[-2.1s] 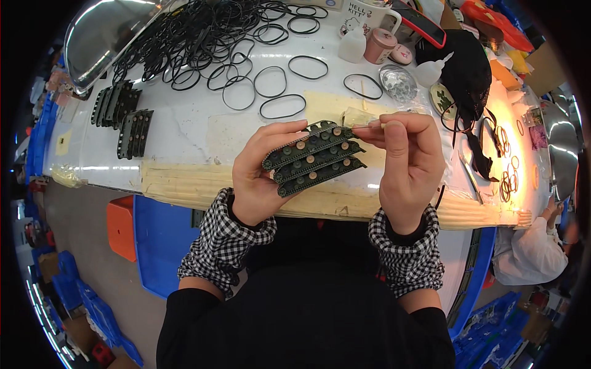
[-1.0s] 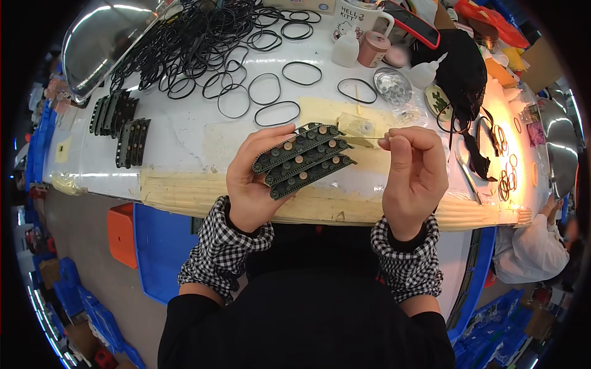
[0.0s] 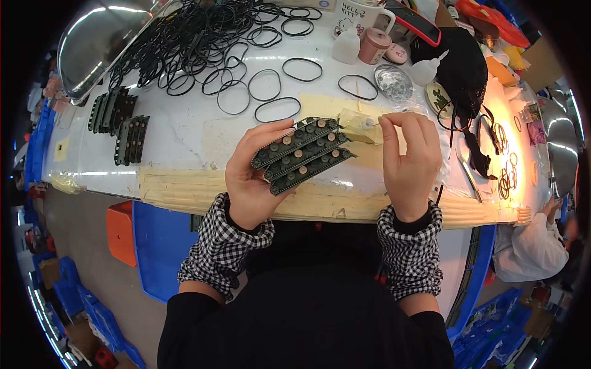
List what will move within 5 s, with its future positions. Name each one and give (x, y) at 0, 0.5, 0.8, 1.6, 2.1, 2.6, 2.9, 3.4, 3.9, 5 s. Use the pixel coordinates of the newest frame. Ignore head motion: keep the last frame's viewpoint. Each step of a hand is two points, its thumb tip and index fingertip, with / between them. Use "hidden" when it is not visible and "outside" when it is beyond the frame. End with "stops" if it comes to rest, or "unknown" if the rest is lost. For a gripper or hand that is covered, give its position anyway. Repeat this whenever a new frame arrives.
thin metal needle applicator: (375, 125) (360, 146) (359, 145) (359, 130) (340, 126) (372, 122) (353, 135) (343, 138) (379, 122) (376, 123)
right hand: (391, 120)/(394, 121) (381, 141)/(376, 139) (377, 141)/(374, 139) (373, 126)/(376, 122) (352, 123)/(350, 123) (389, 119)/(394, 119) (372, 134)/(369, 131) (357, 136)/(356, 130) (392, 120)/(398, 123) (389, 118)/(394, 121)

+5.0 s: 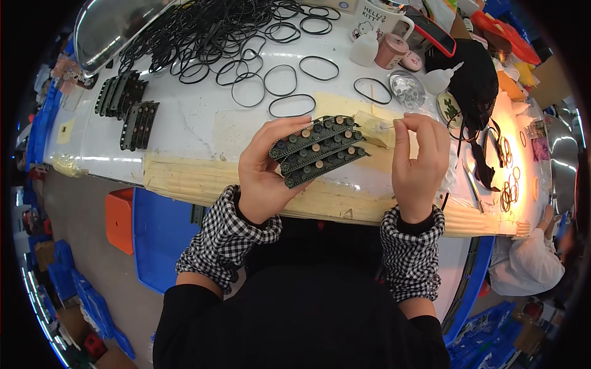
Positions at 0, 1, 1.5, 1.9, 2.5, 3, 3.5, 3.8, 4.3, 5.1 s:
thin metal needle applicator: (390, 127) (334, 133) (386, 127) (346, 148) (336, 148) (388, 127) (342, 159) (336, 159) (388, 127) (326, 138)
right hand: (403, 123)/(408, 127) (345, 128)/(348, 130) (397, 124)/(403, 126) (354, 144)/(359, 143) (346, 145)/(351, 143) (402, 124)/(408, 126) (349, 155)/(358, 150) (346, 156)/(353, 152) (399, 125)/(406, 128) (334, 136)/(338, 133)

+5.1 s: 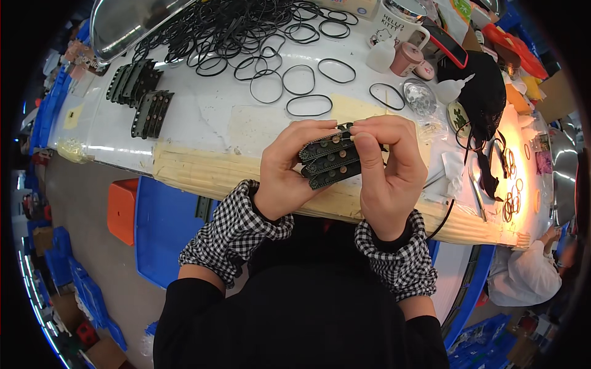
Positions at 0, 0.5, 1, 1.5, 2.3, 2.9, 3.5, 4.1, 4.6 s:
stack of dark green toy tank chassis: (334, 158) (340, 154) (337, 151) (334, 153) (337, 150) (336, 150) (338, 151) (346, 172) (343, 172)
thin metal needle applicator: (345, 137) (376, 139) (411, 133) (349, 152) (405, 133) (346, 166) (414, 135) (351, 159) (341, 156)
left hand: (340, 173)/(337, 131) (342, 174)/(337, 131) (338, 173)/(333, 127) (340, 172)/(332, 127) (336, 171)/(331, 125) (338, 170)/(329, 123) (339, 173)/(331, 124) (349, 187)/(353, 147) (350, 184)/(350, 146)
right hand: (354, 135)/(357, 133) (388, 137)/(389, 137) (423, 136)/(427, 138) (355, 147)/(361, 144) (421, 133)/(427, 137) (354, 164)/(360, 160) (430, 137)/(432, 139) (359, 155)/(365, 152) (352, 150)/(357, 149)

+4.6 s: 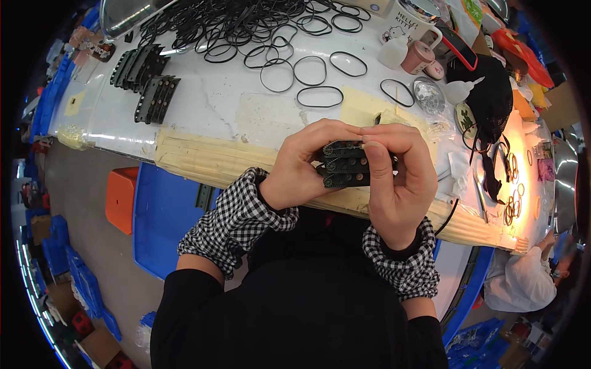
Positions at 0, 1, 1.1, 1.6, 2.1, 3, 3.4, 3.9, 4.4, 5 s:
stack of dark green toy tank chassis: (353, 164) (350, 157) (350, 157) (356, 156) (354, 153) (347, 152) (355, 153) (356, 157) (353, 173) (369, 172)
thin metal needle applicator: (355, 147) (353, 157) (352, 155) (382, 150) (415, 143) (347, 168) (416, 127) (412, 130) stops
left hand: (359, 177)/(361, 139) (356, 176)/(356, 133) (355, 176)/(355, 133) (352, 177)/(355, 132) (352, 174)/(355, 128) (353, 176)/(353, 127) (353, 176)/(356, 127) (355, 177)/(358, 133) (346, 185)/(368, 156) (362, 203)/(385, 68)
right hand: (366, 142)/(371, 141) (361, 154)/(370, 150) (359, 151)/(370, 150) (397, 146)/(398, 144) (432, 143)/(435, 144) (356, 164)/(364, 160) (433, 126)/(437, 128) (415, 130)/(427, 118) (376, 185)/(383, 136) (349, 194)/(394, 127)

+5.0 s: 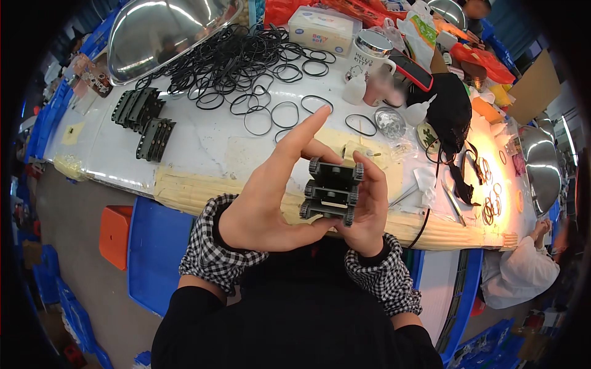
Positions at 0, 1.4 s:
left hand: (329, 216)/(328, 110) (320, 214)/(324, 159)
right hand: (321, 213)/(352, 153) (335, 209)/(377, 137)

